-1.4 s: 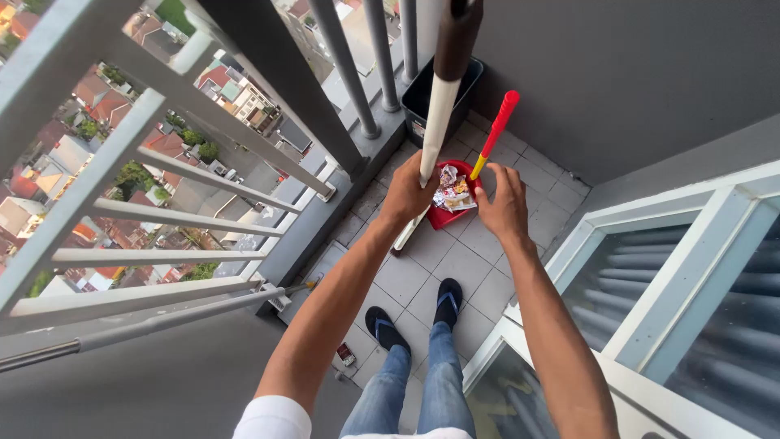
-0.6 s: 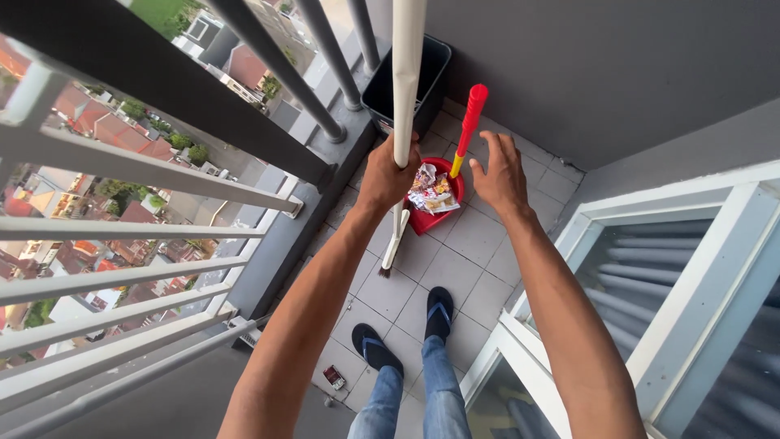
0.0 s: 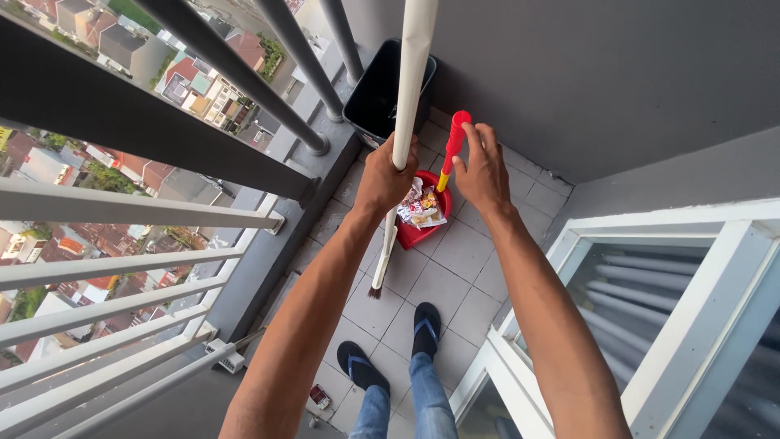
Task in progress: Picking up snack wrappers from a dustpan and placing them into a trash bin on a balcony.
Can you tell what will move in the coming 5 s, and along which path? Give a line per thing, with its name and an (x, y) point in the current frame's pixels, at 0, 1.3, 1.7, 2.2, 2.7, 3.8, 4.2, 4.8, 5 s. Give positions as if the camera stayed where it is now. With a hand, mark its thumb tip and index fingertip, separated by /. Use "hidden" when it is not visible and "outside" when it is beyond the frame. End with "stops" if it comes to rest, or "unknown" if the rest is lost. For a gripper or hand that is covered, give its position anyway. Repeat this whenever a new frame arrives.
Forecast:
white broom with brown grip: (402, 144) (392, 141) (358, 153) (265, 182) (163, 236) (101, 291) (58, 388) outside outside
red long-handled dustpan with wrappers: (422, 207) (423, 206) (420, 208) (390, 220) (367, 242) (356, 239) (338, 257) (311, 309) (305, 326)
left hand: (415, 153)/(413, 141) (403, 160)/(392, 141) (369, 168)/(359, 151) (287, 199)/(268, 186) (195, 258)/(164, 246) (129, 296)/(87, 295) (93, 383)/(43, 397) outside outside
right hand: (454, 161)/(466, 123) (449, 142)/(464, 113) (431, 153)/(440, 135) (383, 180)/(394, 165) (338, 213)/(350, 197) (300, 214)/(302, 190) (259, 256)/(255, 230) (206, 346)/(202, 317) (189, 375)/(181, 345)

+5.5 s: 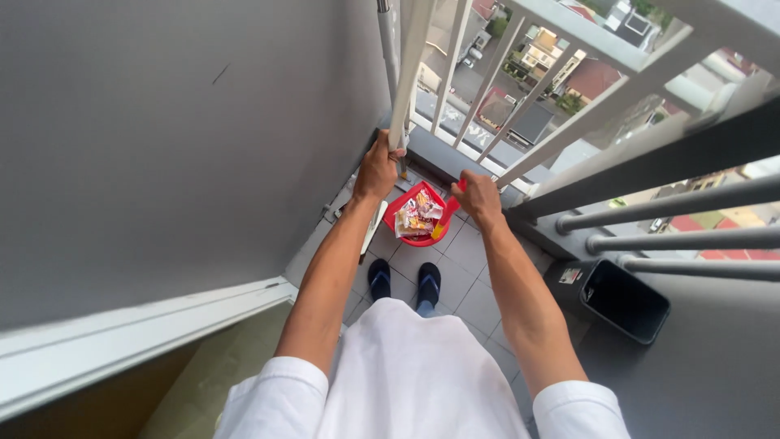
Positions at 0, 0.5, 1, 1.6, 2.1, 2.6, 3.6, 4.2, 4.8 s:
white broom with brown grip: (396, 134) (359, 158) (302, 200) (274, 224) (248, 250) (230, 278) (206, 288) (200, 301) (209, 313)
red long-handled dustpan with wrappers: (419, 216) (415, 218) (392, 232) (354, 243) (345, 246) (329, 263) (297, 270) (291, 278) (301, 280)
left hand: (400, 145)/(395, 136) (367, 165)/(359, 162) (312, 203)/(303, 202) (285, 230)/(276, 228) (262, 256)/(250, 253) (248, 288)/(236, 284) (223, 295)/(212, 292) (219, 309)/(207, 304) (231, 317)/(213, 316)
right hand: (452, 186)/(463, 180) (424, 196)/(431, 184) (387, 206)/(398, 192) (347, 218)/(343, 207) (314, 232)/(314, 216) (293, 248)/(301, 238) (262, 264)/(273, 254) (256, 271)/(267, 261) (267, 293)/(260, 279)

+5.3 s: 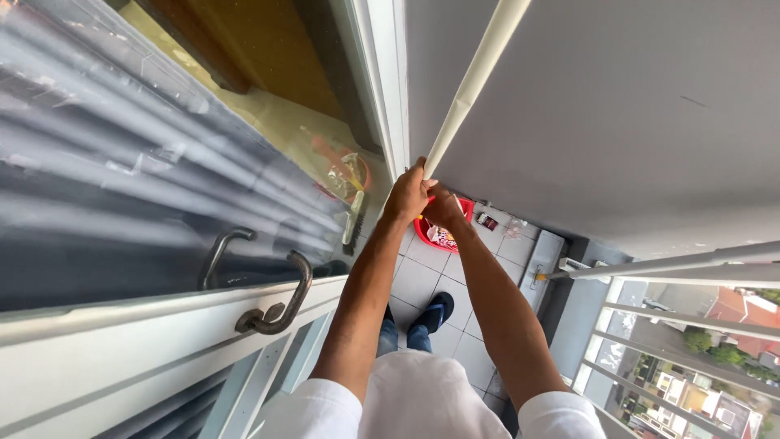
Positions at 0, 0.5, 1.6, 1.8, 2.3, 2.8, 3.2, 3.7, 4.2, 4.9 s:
white broom with brown grip: (433, 162) (442, 179) (549, 227) (561, 221) (580, 218) (582, 220) (573, 214) (571, 214) (597, 214) (655, 256)
left hand: (430, 176)/(428, 164) (450, 191)/(439, 181) (564, 244)/(556, 238) (580, 236)/(572, 231) (606, 235)/(597, 229) (601, 237)/(597, 229) (589, 232)/(590, 222) (583, 232)/(585, 229) (620, 233)/(616, 221) (675, 269)/(680, 250)
right hand: (416, 206)/(418, 189) (427, 205)/(433, 195) (512, 245)/(521, 236) (520, 242)/(526, 238) (530, 241)/(539, 233) (544, 236)/(549, 235) (536, 235)/(541, 233) (534, 231)/(535, 232) (551, 233)/(567, 219) (621, 267)/(638, 253)

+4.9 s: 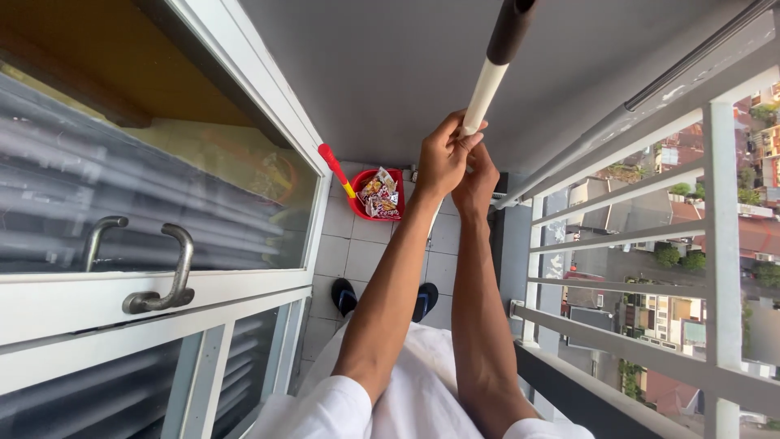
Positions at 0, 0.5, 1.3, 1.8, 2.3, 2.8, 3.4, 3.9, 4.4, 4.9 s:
white broom with brown grip: (469, 128) (468, 145) (434, 131) (462, 118) (472, 107) (464, 110) (443, 119) (442, 137) (433, 144) (454, 131)
left hand: (479, 131)/(480, 114) (476, 151)/(475, 136) (438, 137)/(439, 117) (471, 123)/(469, 104) (484, 108)/(476, 92) (479, 108)/(470, 97) (456, 121)/(447, 110) (454, 141)/(447, 128) (444, 151)/(438, 134) (463, 138)/(460, 121)
right hand: (453, 151)/(463, 134) (453, 168)/(458, 153) (424, 155)/(429, 138) (452, 147)/(453, 126) (470, 137)/(464, 117) (467, 135)/(460, 119) (443, 148)/(440, 131) (440, 162)/(439, 146) (430, 171)/(427, 155) (447, 158)/(447, 142)

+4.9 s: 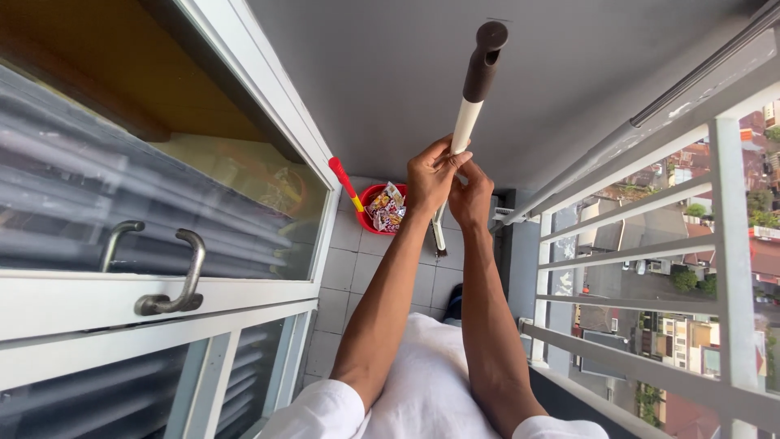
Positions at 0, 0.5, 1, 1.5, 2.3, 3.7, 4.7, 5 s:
white broom with brown grip: (458, 146) (481, 125) (478, 113) (471, 108) (452, 133) (466, 136) (471, 143) (472, 143)
left hand: (467, 152)/(464, 136) (492, 127)/(486, 114) (491, 115)/(483, 101) (484, 109)/(476, 96) (463, 134)/(458, 123) (476, 136)/(474, 125) (478, 145)/(482, 135) (479, 143)/(480, 130)
right hand: (452, 172)/(451, 157) (477, 153)/(474, 136) (477, 144)/(475, 130) (470, 138)/(467, 122) (452, 157)/(448, 145) (460, 163)/(465, 154) stops

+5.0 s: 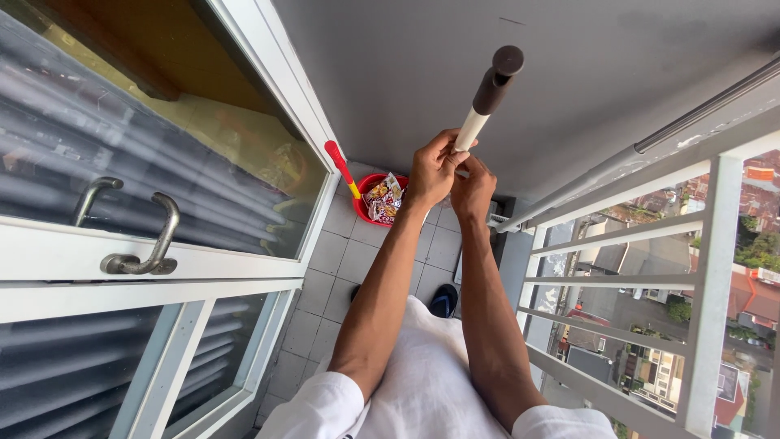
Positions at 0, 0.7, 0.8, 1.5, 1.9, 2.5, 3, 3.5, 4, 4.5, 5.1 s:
white broom with brown grip: (462, 146) (457, 143) (455, 143) (441, 145) (430, 146) (436, 140) (445, 135) (453, 129) (450, 119) (440, 115) (426, 125)
left hand: (467, 148)/(470, 134) (464, 146)/(462, 130) (462, 146)/(461, 130) (448, 148)/(446, 133) (436, 149)/(434, 134) (442, 143)/(438, 126) (452, 138)/(447, 121) (459, 132)/(455, 114) (459, 122)/(452, 106) (449, 119)/(443, 101) (433, 128)/(427, 110)
right hand: (452, 165)/(456, 157) (445, 162)/(450, 152) (444, 163)/(449, 151) (430, 171)/(433, 157) (421, 172)/(425, 156) (421, 168)/(427, 154) (428, 162)/(435, 145) (439, 157)/(445, 139) (442, 146)/(447, 131) (435, 141)/(435, 129) (422, 152)/(422, 139)

